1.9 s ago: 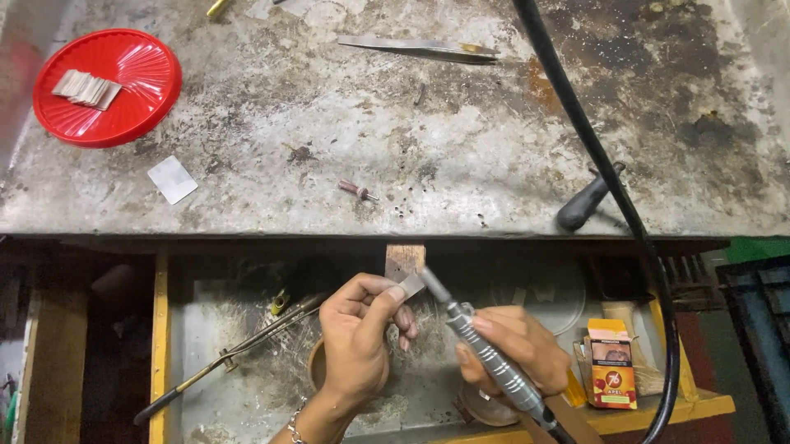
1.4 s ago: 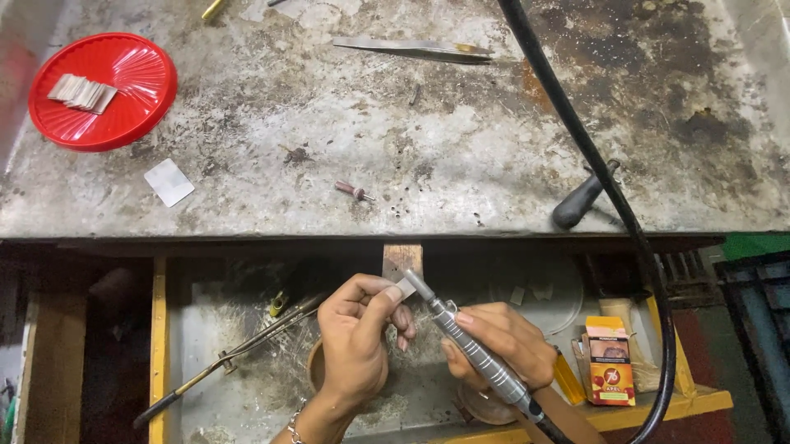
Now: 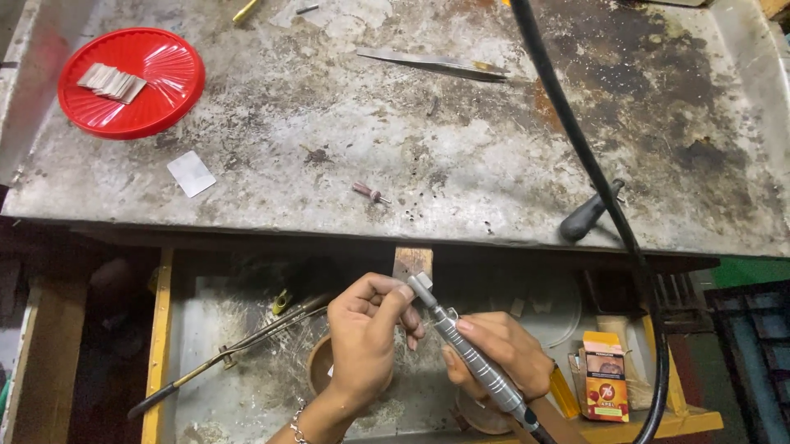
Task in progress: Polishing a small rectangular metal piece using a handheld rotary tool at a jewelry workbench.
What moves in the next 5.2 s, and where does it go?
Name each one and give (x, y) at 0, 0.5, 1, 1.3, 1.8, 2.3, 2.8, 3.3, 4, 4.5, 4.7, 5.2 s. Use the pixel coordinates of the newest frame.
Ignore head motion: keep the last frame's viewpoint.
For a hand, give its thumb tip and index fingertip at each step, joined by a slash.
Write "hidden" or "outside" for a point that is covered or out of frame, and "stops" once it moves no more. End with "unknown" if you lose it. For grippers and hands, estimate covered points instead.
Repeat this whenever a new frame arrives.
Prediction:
silver rotary tool with black flexible shaft: (475, 361) (489, 356) (474, 361) (488, 353) (477, 358) (492, 358) (478, 356) (497, 352) (474, 358) (483, 349) (487, 355) (476, 355)
right hand: (445, 355)/(460, 327) (455, 342)/(471, 317) (443, 356)/(459, 326) (453, 347)/(471, 317) (442, 347)/(458, 323) (459, 348)/(478, 326) (441, 350)/(461, 322) (467, 350)/(491, 319) (440, 345)/(456, 322) (450, 344)/(468, 315) (455, 347)/(471, 321) (443, 338)/(458, 319)

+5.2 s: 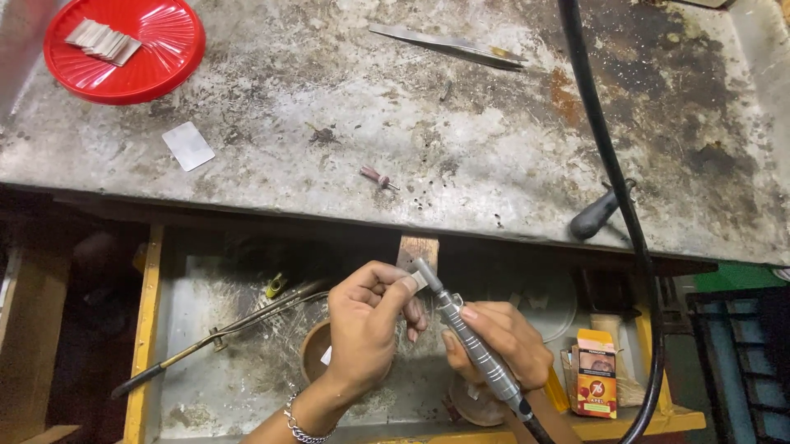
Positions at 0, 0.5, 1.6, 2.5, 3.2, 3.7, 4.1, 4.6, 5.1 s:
silver rotary tool with black flexible shaft: (479, 350) (475, 355) (484, 348) (509, 351) (477, 357) (481, 357) stops
right hand: (446, 332)/(463, 313) (441, 339)/(458, 318) (453, 327)/(468, 312) (474, 328)/(495, 312) (444, 338)/(462, 321) stops

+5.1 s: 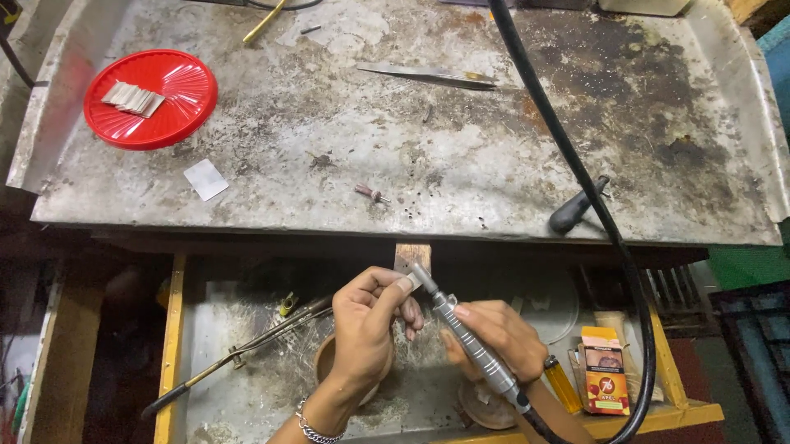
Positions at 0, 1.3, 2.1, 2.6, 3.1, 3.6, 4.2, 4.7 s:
right hand: (443, 330)/(457, 314) (440, 355)/(454, 321) (445, 338)/(461, 314) (442, 334)/(457, 312) (445, 332)/(461, 312) (444, 332)/(461, 308) (439, 349)/(453, 317) (436, 338)/(454, 313)

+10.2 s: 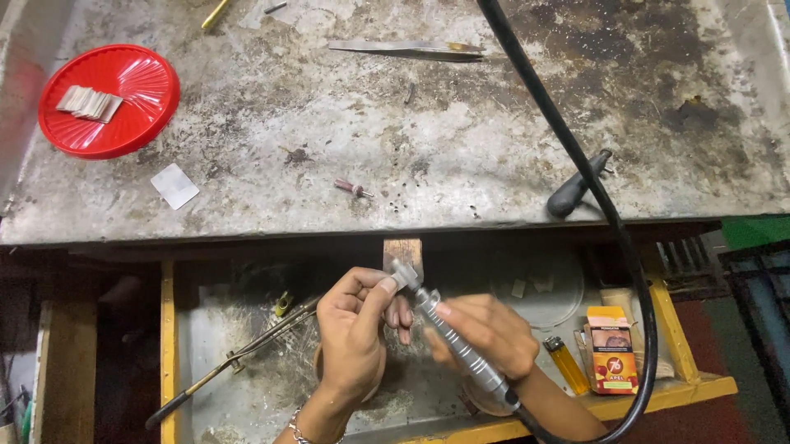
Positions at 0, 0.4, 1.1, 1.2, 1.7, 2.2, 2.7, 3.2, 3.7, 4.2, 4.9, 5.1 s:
small rectangular metal piece: (402, 276) (400, 276) (446, 303) (454, 311) (433, 321) (447, 319) (446, 319) (430, 307) (413, 279) stops
silver rotary tool with black flexible shaft: (460, 344) (469, 340) (515, 341) (515, 346) (520, 346) (517, 323) (510, 309) (488, 293) (510, 340) (487, 339) stops
left hand: (394, 282)/(397, 294) (392, 280)/(396, 293) (434, 315)/(441, 318) (442, 319)/(449, 326) (452, 331)/(462, 331) (433, 324)/(438, 306) (433, 323)/(443, 330) (428, 314)/(431, 333) (414, 281)/(420, 306) (408, 284)/(418, 305) (403, 284)/(413, 307) (404, 284)/(412, 306)
right hand: (429, 333)/(442, 316) (434, 342)/(452, 313) (461, 320)/(483, 319) (460, 322)/(482, 328) (459, 330)/(479, 324) (452, 324)/(465, 312) (453, 309)/(453, 295) (432, 296)/(434, 281) (473, 341)/(468, 320) (451, 334)/(450, 321) (452, 331)/(453, 320) (446, 327)/(451, 319)

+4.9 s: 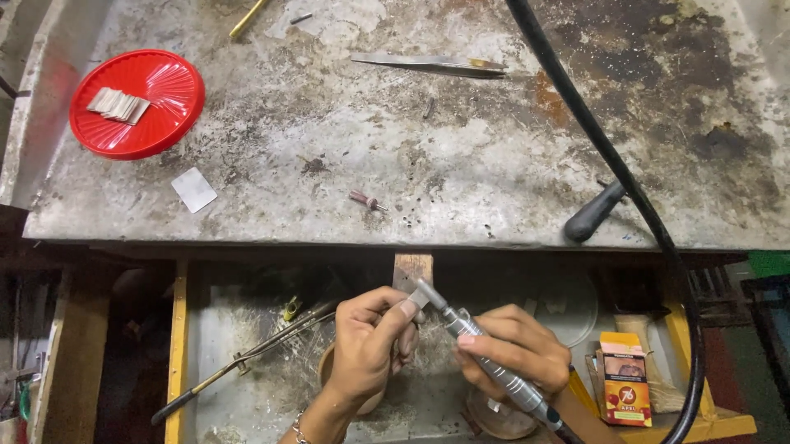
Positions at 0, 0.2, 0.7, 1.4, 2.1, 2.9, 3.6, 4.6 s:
silver rotary tool with black flexible shaft: (495, 363) (494, 363) (492, 373) (487, 374) (491, 369) (539, 370) (508, 371) (498, 374)
left hand: (412, 299)/(421, 323) (413, 300)/(420, 322) (415, 302)/(422, 324) (414, 304)/(426, 316) (412, 300)/(419, 322) (411, 292)/(418, 318) (412, 293)/(420, 315) (411, 295)/(425, 307)
right hand: (460, 351)/(461, 341) (454, 347)/(459, 339) (455, 361)/(459, 349) (451, 359)/(454, 345) (455, 354)/(458, 340) (498, 358)/(508, 334) (467, 356)/(472, 340) (459, 360)/(465, 345)

